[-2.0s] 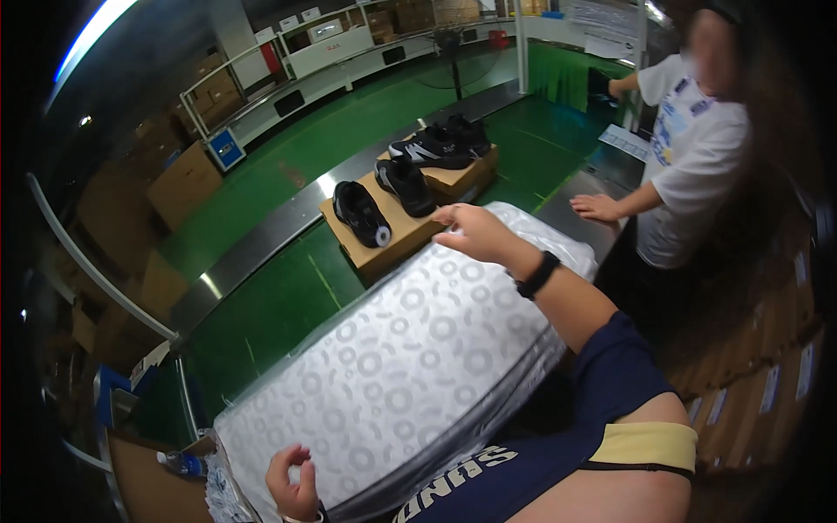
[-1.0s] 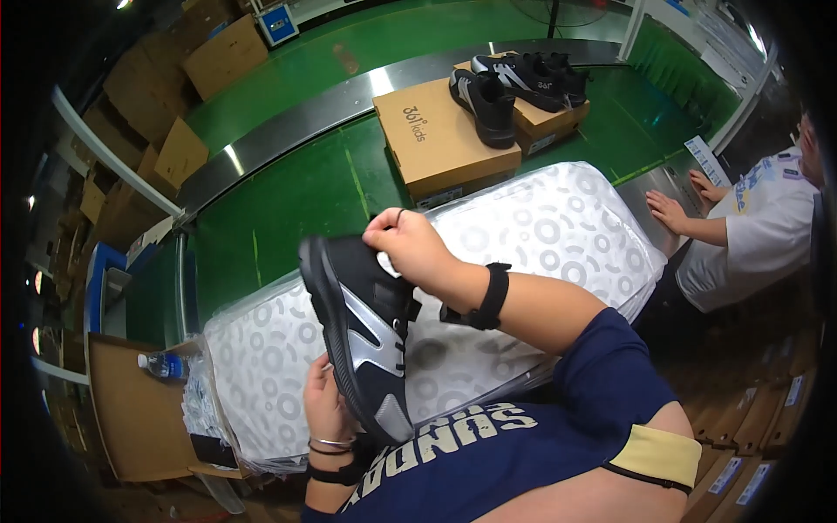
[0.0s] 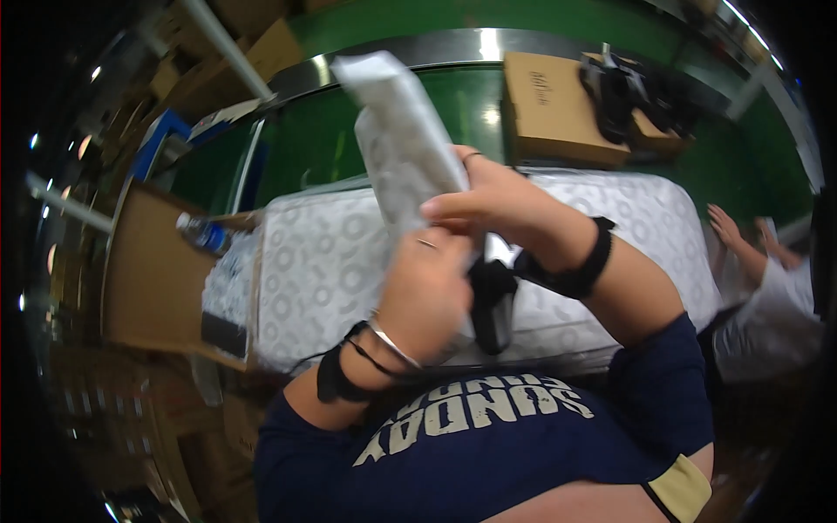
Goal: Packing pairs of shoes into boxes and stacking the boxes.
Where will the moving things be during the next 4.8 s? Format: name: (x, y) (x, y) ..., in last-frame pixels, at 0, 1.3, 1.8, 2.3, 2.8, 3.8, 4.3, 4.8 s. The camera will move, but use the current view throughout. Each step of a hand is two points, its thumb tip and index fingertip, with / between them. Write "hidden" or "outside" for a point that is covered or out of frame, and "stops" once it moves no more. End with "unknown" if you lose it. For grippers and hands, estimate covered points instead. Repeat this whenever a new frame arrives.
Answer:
black and silver sneaker: (605, 98) (619, 214) (585, 263) (585, 263) (585, 263) hidden hidden (541, 237)
brown 361° kids shoebox: (560, 111) (560, 111) (560, 111) (560, 111) (560, 111) (515, 89) (507, 114) (507, 114)
patterned white wrapping paper sheet: (408, 163) (534, 238) (546, 224) (546, 216) (630, 230) (545, 236) (545, 236) (529, 132)
left hand: (453, 284)/(466, 236) (567, 363)/(567, 347) (495, 312)/(511, 262) (503, 313)/(514, 263) (507, 209)/(519, 195) (450, 96)/(474, 117) (489, 201)/(465, 144) (475, 139)/(466, 112)
right hand: (429, 210)/(428, 166) (627, 282)/(636, 272) (673, 289)/(681, 281) (675, 289)/(681, 283) (591, 331)/(587, 324) (553, 141)/(570, 106) (630, 207)/(635, 197) (583, 171)/(567, 166)

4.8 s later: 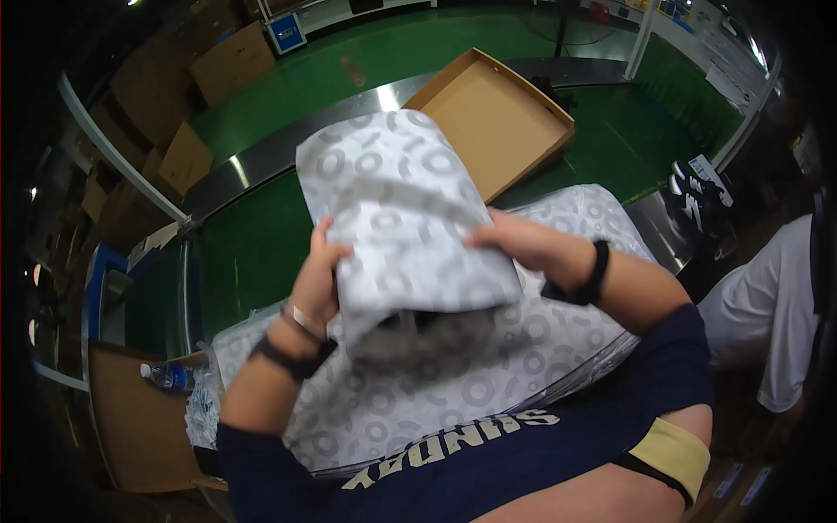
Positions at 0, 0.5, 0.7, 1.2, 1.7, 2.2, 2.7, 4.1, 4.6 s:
brown 361° kids shoebox: (471, 131) (471, 131) (471, 131) (471, 131) (471, 131) (471, 131) (369, 195) (327, 501) outside
patterned white wrapping paper sheet: (403, 216) (385, 198) (365, 203) (365, 203) (365, 203) (365, 203) hidden hidden hidden
small white desiccant packet: hidden hidden hidden hidden (190, 428) (275, 233) hidden hidden hidden
left hand: (349, 250)/(341, 217) (343, 237)/(337, 223) (153, 343)/(164, 347) (226, 427)/(228, 429) (192, 430)/(184, 425) (274, 256)/(269, 245) (330, 219)/(329, 230) outside/(320, 489) unknown
right hand: (463, 238)/(452, 231) (420, 245)/(414, 212) (454, 287)/(445, 259) (465, 277)/(457, 252) (471, 270)/(459, 247) (488, 230)/(503, 225) (415, 209)/(429, 171) (493, 370)/(472, 343) outside

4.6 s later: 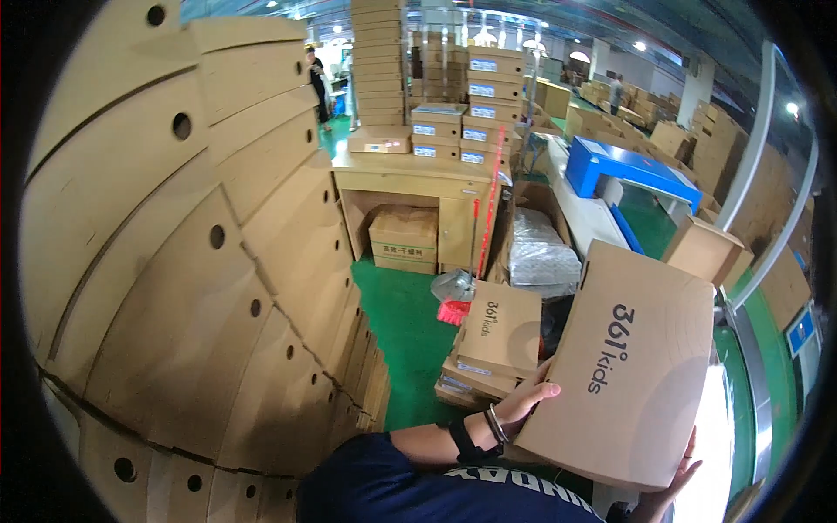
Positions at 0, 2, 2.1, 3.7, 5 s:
brown 361° kids shoebox: (625, 363) (586, 386) (586, 384) (718, 440) hidden
right hand: (701, 463)/(690, 429) (652, 413)/(635, 391) (654, 412)/(635, 394) (687, 496)/(699, 480) unknown

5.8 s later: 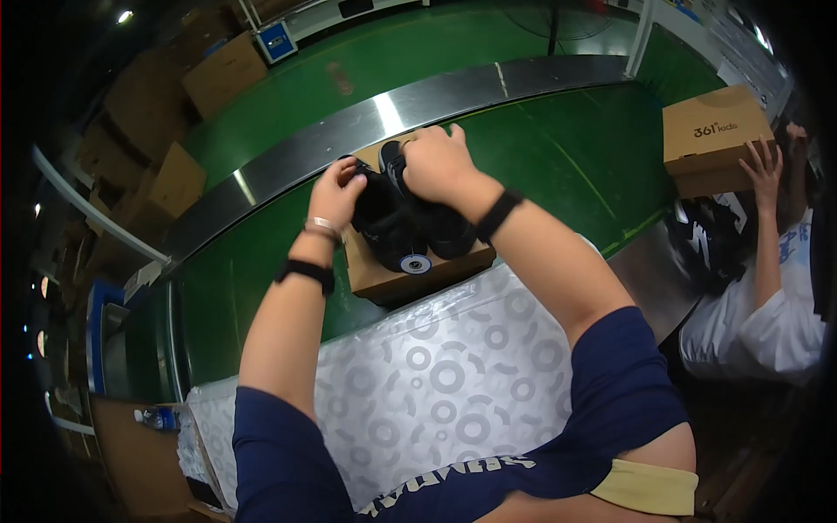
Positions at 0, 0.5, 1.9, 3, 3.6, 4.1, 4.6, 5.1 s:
brown 361° kids shoebox: (412, 255) (412, 255) (412, 255) (412, 255) (412, 255) (412, 255) (412, 255) (389, 223)
black and silver sneaker: (382, 220) (227, 444) hidden hidden hidden hidden hidden hidden
black and silver sneaker: (432, 209) (336, 290) (336, 290) (433, 403) (427, 439) (427, 439) hidden hidden
patterned white wrapping paper sheet: (432, 386) (432, 386) (408, 367) (366, 422) (413, 376) (413, 366) (381, 426) (410, 385)
left hand: (362, 174)/(355, 158) (256, 421)/(269, 363) (321, 489)/(308, 447) (471, 522)/(490, 490) (366, 469)/(358, 445) (370, 469)/(360, 443) (272, 469)/(275, 416) (322, 260)/(328, 271)
right hand: (416, 167)/(410, 161) (249, 385)/(247, 276) (443, 367)/(428, 336) (473, 456)/(477, 442) (600, 357)/(614, 344) (614, 363)/(623, 344) outside (455, 270)/(462, 225)

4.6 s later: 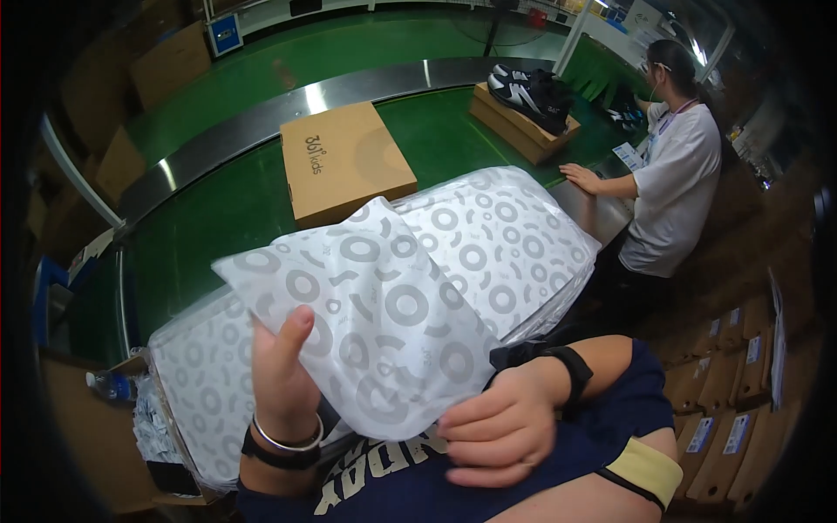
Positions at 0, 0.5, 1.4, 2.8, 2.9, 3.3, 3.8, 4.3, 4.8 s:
brown 361° kids shoebox: (345, 161) (357, 159) (332, 164) (323, 150) (329, 149) (335, 158) (335, 158) (309, 167) (319, 169)
patterned white wrapping paper sheet: (373, 314) (378, 309) (378, 298) (326, 130) (326, 130) (326, 130) (326, 130) (326, 130) hidden
small white desiccant packet: hidden hidden hidden hidden hidden (141, 438) (121, 460) (302, 173) hidden
left hand: (298, 309)/(295, 263) (293, 196)/(294, 211) (352, 349)/(308, 296) (174, 450)/(170, 448) (171, 445)/(168, 444) (143, 448)/(140, 441) (107, 445)/(109, 444) (254, 196)/(228, 204) (261, 194)/(264, 202)
right hand: (477, 458)/(458, 467) (411, 197)/(414, 165) (449, 277)/(449, 256) (342, 208)/(337, 183) (350, 210)/(343, 186) (386, 240)/(375, 218) (412, 219)/(412, 205) (392, 190)/(406, 174) (365, 172)/(377, 163)

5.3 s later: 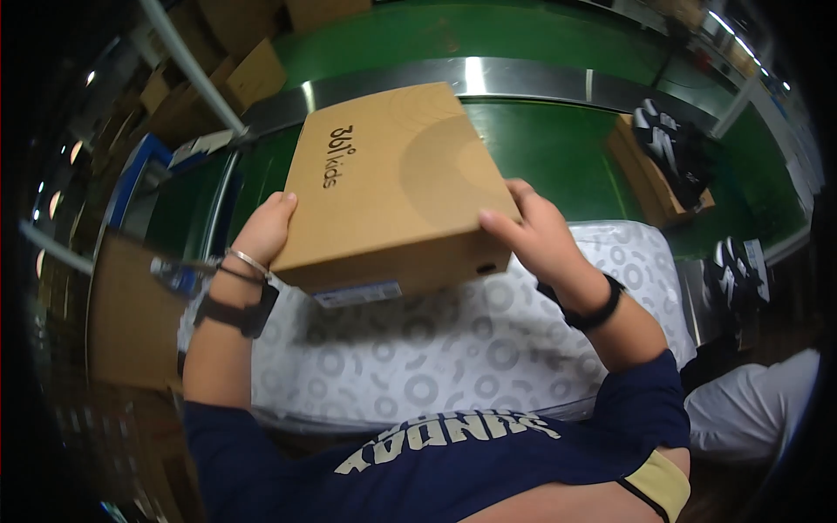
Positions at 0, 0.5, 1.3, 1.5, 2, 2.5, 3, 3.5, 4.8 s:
brown 361° kids shoebox: (390, 194) (347, 346) (210, 485) (204, 477) (200, 462) hidden hidden hidden hidden
brown 361° kids shoebox: (654, 177) (654, 177) (654, 177) (654, 177) (654, 177) (654, 177) (627, 181) (571, 164) (520, 181)
black and silver sneaker: (667, 160) (667, 160) (667, 160) (667, 160) (667, 160) (667, 160) (636, 151) (553, 114) (499, 133)
black and silver sneaker: (688, 144) (688, 144) (688, 144) (688, 144) (688, 144) (688, 144) (662, 138) (594, 112) (547, 146)
left hand: (290, 190)/(304, 204) (307, 434)/(329, 412) outside outside/(216, 517) (198, 502)/(181, 500) (240, 417)/(220, 397) (333, 345)/(331, 317) (474, 148)/(467, 131) (503, 98)/(498, 89)
right hand: (482, 216)/(499, 185) (460, 378)/(441, 316) (259, 463)/(250, 449) (272, 456)/(263, 442) (333, 419)/(329, 408) (593, 266)/(596, 255) (643, 194)/(644, 198) (533, 175)/(569, 185) (545, 101)/(543, 108)

